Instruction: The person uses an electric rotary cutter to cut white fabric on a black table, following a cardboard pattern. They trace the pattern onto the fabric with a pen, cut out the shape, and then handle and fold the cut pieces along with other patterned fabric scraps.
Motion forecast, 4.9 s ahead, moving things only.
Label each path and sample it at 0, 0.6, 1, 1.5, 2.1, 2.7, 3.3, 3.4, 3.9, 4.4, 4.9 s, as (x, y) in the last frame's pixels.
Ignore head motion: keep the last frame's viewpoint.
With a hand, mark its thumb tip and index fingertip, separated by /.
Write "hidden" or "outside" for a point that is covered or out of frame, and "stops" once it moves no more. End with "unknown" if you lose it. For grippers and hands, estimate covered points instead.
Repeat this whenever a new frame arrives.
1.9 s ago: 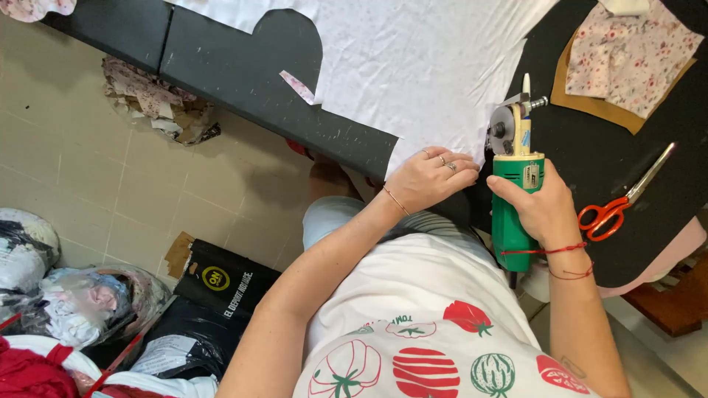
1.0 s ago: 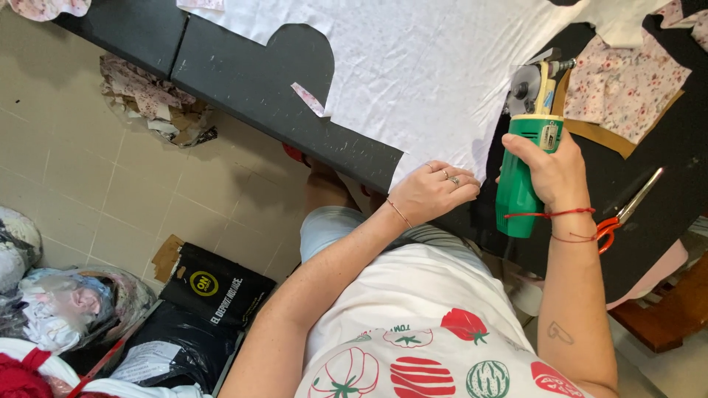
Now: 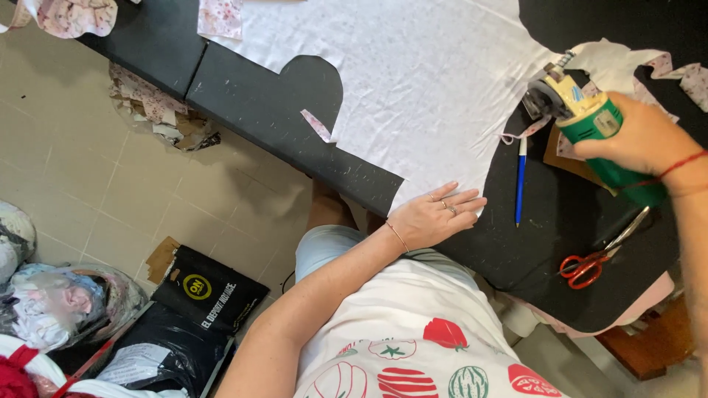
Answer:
green electric rotary cutter: (592, 130) (581, 102) (558, 89) (531, 68) (584, 161) (555, 206) (543, 203) (538, 202) (514, 203) (497, 204) (471, 217)
left hand: (472, 223)/(473, 214) (471, 222)/(471, 219) (466, 219)/(470, 218) (466, 219)/(469, 218) (460, 229)/(472, 228) (465, 231)/(480, 232) (461, 232)/(473, 233) (461, 232)/(472, 234) (460, 233)/(473, 235) (418, 216)/(417, 215) (391, 201)/(400, 218)
right hand: (577, 153)/(592, 119) (575, 131)/(572, 90) (548, 116)/(550, 80) (520, 95)/(527, 65) (575, 197)/(576, 157) (558, 238)/(551, 188) (549, 233)/(536, 185) (544, 232)/(531, 183) (518, 233)/(509, 183) (495, 234)/(496, 196) (459, 237)/(476, 210)

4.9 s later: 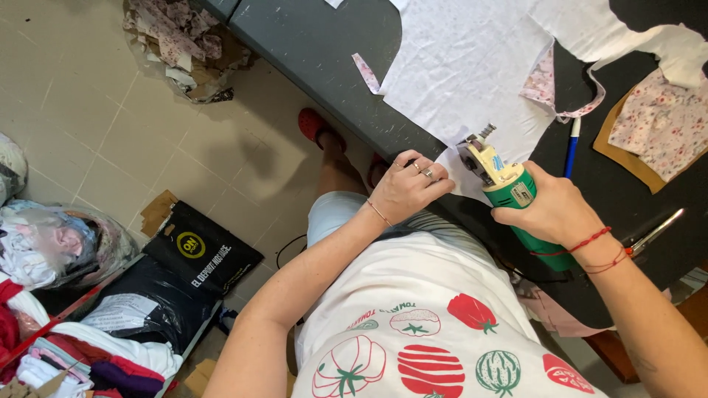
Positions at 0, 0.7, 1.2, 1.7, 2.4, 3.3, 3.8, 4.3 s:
green electric rotary cutter: (512, 195) (492, 164) (453, 202) (401, 168) (440, 125) (492, 79) (503, 54) (538, 22)
left hand: (437, 166)/(442, 185) (447, 174)/(440, 188) (402, 121)/(386, 107) (388, 106)/(417, 95) (376, 104)/(411, 95) (377, 108)/(407, 101) (378, 104)/(409, 98) (384, 101)/(407, 94)
right hand: (497, 213)/(517, 190) (473, 178)/(499, 160) (424, 200)/(455, 195) (381, 131)/(410, 166) (423, 78)/(446, 122) (483, 46)/(487, 67) (497, 21)/(493, 51) outside/(525, 18)

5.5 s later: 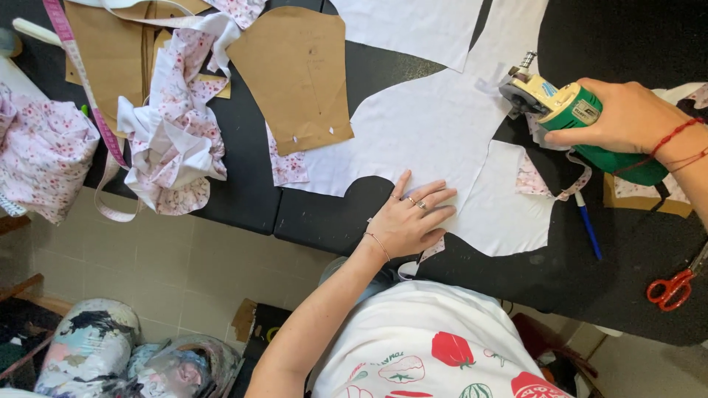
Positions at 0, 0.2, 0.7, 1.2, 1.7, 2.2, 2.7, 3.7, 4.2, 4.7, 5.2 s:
green electric rotary cutter: (575, 113) (564, 102) (555, 84) (533, 64) (551, 57) (533, 47) (508, 48) (542, 224) (529, 213) (496, 206) (460, 204)
left hand: (443, 224)/(450, 213) (442, 224)/(448, 213) (412, 71)/(409, 37) (403, 77)/(402, 42) (385, 137)/(391, 125) (383, 135)/(392, 123) (385, 134)/(394, 122) (436, 239)/(434, 239) (432, 237)/(438, 239) (432, 241)/(435, 241) (415, 242)/(420, 240)
right hand: (548, 140)/(568, 107) (537, 126)/(558, 94) (532, 111)/(547, 77) (514, 95)/(531, 58) (535, 94)/(537, 46) (526, 81)/(523, 35) (500, 82)/(504, 38) (528, 250)/(540, 214) (516, 240)/(523, 196) (482, 231)/(492, 195) (447, 229)/(464, 196)

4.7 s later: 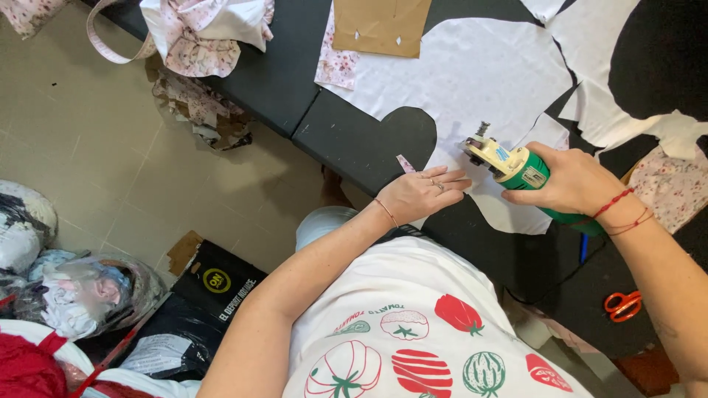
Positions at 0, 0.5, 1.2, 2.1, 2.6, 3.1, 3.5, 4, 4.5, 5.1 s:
green electric rotary cutter: (527, 177) (497, 163) (429, 205) (433, 184) (451, 158) (467, 120) (479, 83) (444, 246) (470, 231) (481, 217)
pointed white and floral fabric scrap: hidden hidden hidden hidden hidden hidden (396, 57) (368, 38) stops
left hand: (454, 194)/(456, 196) (448, 184)/(454, 184) (410, 102)/(425, 103) (411, 105)/(427, 98) (405, 99)/(423, 101) (405, 96)/(422, 99) (402, 80)/(416, 78) (430, 143)/(439, 146) (459, 156)/(488, 154) (457, 159)/(484, 155)
right hand: (507, 196)/(524, 167) (479, 183)/(502, 158) (400, 173)/(440, 186) (410, 143)/(440, 166) (433, 120)/(452, 133) (451, 79)/(466, 95) (450, 40)/(484, 67) (431, 218)/(452, 233) (467, 197)/(485, 217) (483, 189)/(492, 201)

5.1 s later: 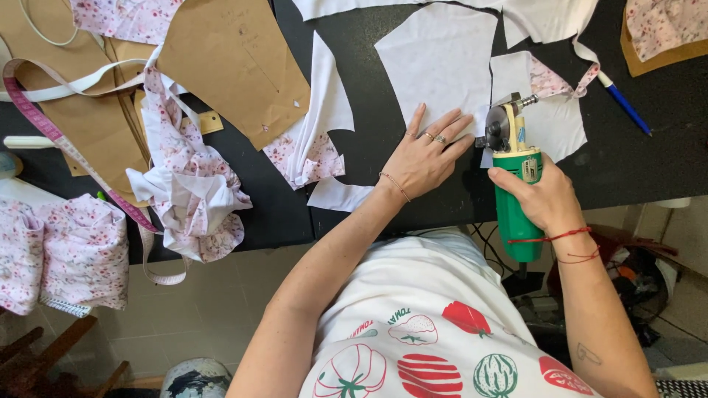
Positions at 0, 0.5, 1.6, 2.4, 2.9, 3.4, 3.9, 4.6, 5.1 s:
green electric rotary cutter: (515, 177) (517, 155) (545, 127) (671, 137) (672, 145) stops
cut floral fabric piece with white back: (542, 108) (542, 108) (542, 108) (542, 108) (571, 141) (506, 166) (433, 85) (441, 78) (439, 75)
left hand: (453, 155)/(472, 137) (453, 148)/(468, 139) (451, 156)/(469, 143) (533, 183)/(542, 173) (583, 164)/(624, 162) (485, 170)/(534, 144) (401, 43)/(393, 13) (404, 43)/(396, 30) (363, 46)/(350, 20)
right hand: (494, 171)/(512, 165) (492, 145)/(506, 143) (525, 128)/(555, 104) (663, 149)/outside (611, 165)/(630, 130) (537, 178)/(496, 156) (472, 40)/(469, 24) (483, 19)/(484, 20) (478, 33)/outside

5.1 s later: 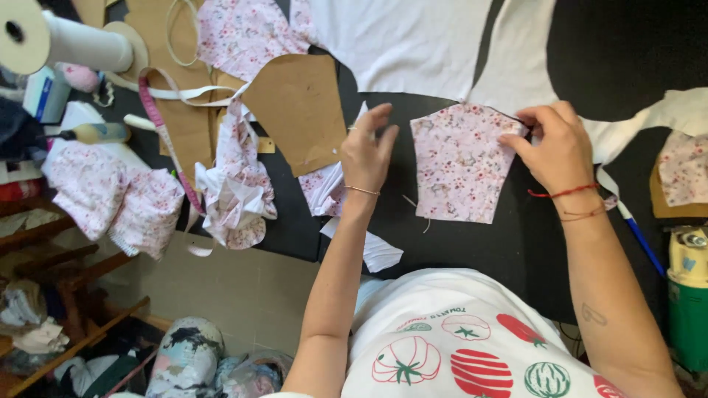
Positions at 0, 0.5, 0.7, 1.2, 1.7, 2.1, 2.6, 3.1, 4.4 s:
cut floral fabric piece with white back: (462, 163) (469, 164) (490, 179) (311, 86) (224, 28) hidden hidden hidden hidden
cut white fabric sleeve piece: (462, 163) (468, 166) (489, 182) (307, 88) hidden hidden hidden hidden hidden
brown cardboard sleeve pattern: (297, 112) (307, 109) (312, 111) (183, 206) (212, 112) (249, 43) stops
pointed white and floral fabric scrap: (326, 186) (326, 186) (326, 186) (326, 186) (326, 186) (326, 186) (325, 179) (311, 254) hidden
small curved white fabric scrap: (373, 249) (373, 249) (373, 249) (373, 249) (373, 249) (373, 249) (359, 245) (331, 276) hidden
left hand: (394, 129)/(388, 108) (284, 132)/(243, 119) (281, 136)/(279, 133) (169, 242)/(171, 225) (181, 147)/(153, 143) (229, 103)/(215, 86) (320, 211)/(307, 208) (307, 274)/(293, 268) (549, 194)/(573, 151)
right hand: (502, 141)/(519, 118) (500, 157)/(520, 161) (515, 182)/(526, 165) (309, 80)/(278, 54) outside (428, 173)/(425, 157) (380, 271)/(378, 255) (319, 279)/(308, 277) (676, 288)/outside

